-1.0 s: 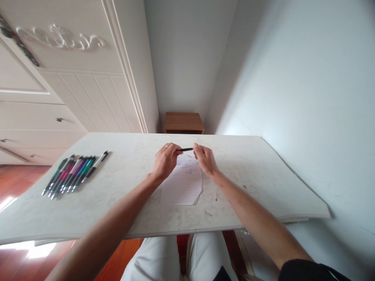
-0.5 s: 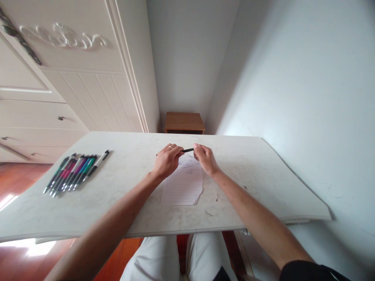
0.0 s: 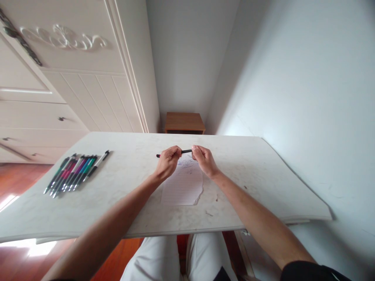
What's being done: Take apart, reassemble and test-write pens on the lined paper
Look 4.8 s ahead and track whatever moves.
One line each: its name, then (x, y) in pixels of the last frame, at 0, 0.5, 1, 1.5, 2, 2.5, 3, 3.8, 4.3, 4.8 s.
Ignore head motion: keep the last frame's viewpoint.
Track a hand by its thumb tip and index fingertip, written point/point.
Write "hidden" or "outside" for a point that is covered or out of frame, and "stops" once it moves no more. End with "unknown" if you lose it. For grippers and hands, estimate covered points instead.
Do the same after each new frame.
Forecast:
black pen grip section: (186, 151) (190, 147) (189, 148) (189, 149) (189, 149) (187, 148) (183, 155) (180, 154) stops
small silver pen tip: hidden hidden hidden hidden hidden (201, 146) (195, 150) stops
left hand: (181, 150)/(179, 159) (185, 149)/(181, 145) (182, 146)/(183, 152) (184, 148)/(182, 156) (185, 150)/(183, 151) (182, 148)/(182, 151) (180, 153)/(181, 153) (176, 150)/(177, 151) (175, 146)/(174, 152) (153, 141)/(154, 148)
right hand: (193, 146)/(197, 158) (198, 141)/(201, 156) (196, 142)/(199, 157) (196, 143)/(199, 157) (196, 143)/(200, 157) (202, 140)/(201, 150) (196, 151)/(191, 151) (197, 150)/(191, 150) (197, 150)/(190, 149) (209, 146)/(204, 145)

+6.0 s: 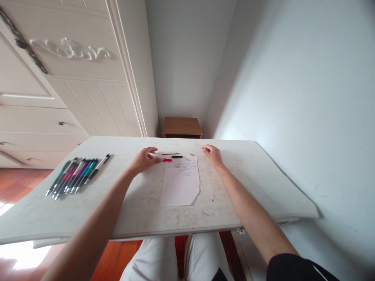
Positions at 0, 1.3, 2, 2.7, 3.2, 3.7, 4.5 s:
pink pen barrel: (165, 160) (157, 150) (162, 152) (163, 154) (164, 154) (167, 156) (169, 159)
left hand: (163, 158)/(158, 151) (157, 154)/(157, 153) (159, 157)/(160, 156) (160, 157)/(161, 156) (161, 158)/(162, 157) (163, 159)/(162, 157) (165, 161)/(165, 160)
right hand: (205, 150)/(201, 149) (180, 161)/(179, 159) (180, 162)/(179, 160) (180, 163)/(179, 162) (178, 162)/(178, 163) (182, 155)/(180, 154) (178, 158)/(175, 157)

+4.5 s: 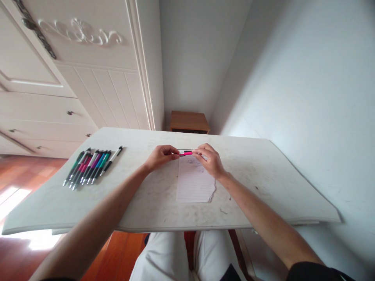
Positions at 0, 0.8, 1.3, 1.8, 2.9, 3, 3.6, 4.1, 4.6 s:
pink pen barrel: (184, 155) (177, 146) (173, 142) (170, 142) (174, 148) stops
left hand: (180, 156)/(178, 155) (176, 150)/(175, 149) (172, 146)/(171, 146) (168, 144)/(167, 145) (170, 149)/(171, 149) stops
right hand: (195, 154)/(191, 153) (201, 150)/(197, 148) (194, 148)/(192, 148) (189, 146)/(190, 149) (198, 149)/(197, 152) stops

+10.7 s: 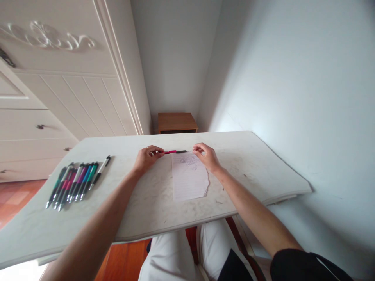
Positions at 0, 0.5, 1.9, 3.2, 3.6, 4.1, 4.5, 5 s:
pink pen barrel: (168, 151) (169, 152) (169, 152) (172, 155) (172, 155) (170, 152) (163, 148) (160, 147)
thin ink refill: (185, 151) (185, 151) (184, 151) (184, 154) (184, 153) (183, 151) (176, 145) (173, 144)
left hand: (164, 153)/(163, 152) (164, 153)/(163, 152) (164, 153)/(164, 152) (168, 155)/(167, 155) (168, 155)/(166, 155) (166, 153)/(164, 153) (161, 149)/(158, 149) (157, 148)/(156, 148)
right hand: (194, 151)/(193, 149) (193, 151)/(193, 150) (192, 152)/(192, 150) (188, 155)/(189, 153) (189, 155)/(189, 152) (192, 152)/(192, 146) (187, 152)/(184, 148) (189, 148)/(187, 148)

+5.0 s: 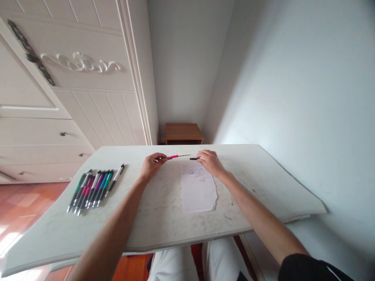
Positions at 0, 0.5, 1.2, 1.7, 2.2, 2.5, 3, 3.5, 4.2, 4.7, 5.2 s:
pink pen barrel: (171, 158) (173, 159) (175, 161) (177, 163) (178, 163) (181, 166) (184, 164) stops
thin ink refill: (183, 155) (185, 158) (187, 161) (189, 161) (189, 161) (190, 165) hidden hidden hidden hidden hidden
left hand: (168, 159)/(166, 159) (169, 160)/(168, 160) (171, 162)/(170, 161) (173, 163)/(172, 163) (173, 163)/(173, 163) (177, 165)/(176, 165) (180, 167)/(177, 165) (181, 166)/(177, 164) (181, 164)/(177, 162) (182, 166)/(176, 162) (178, 157)/(178, 166)

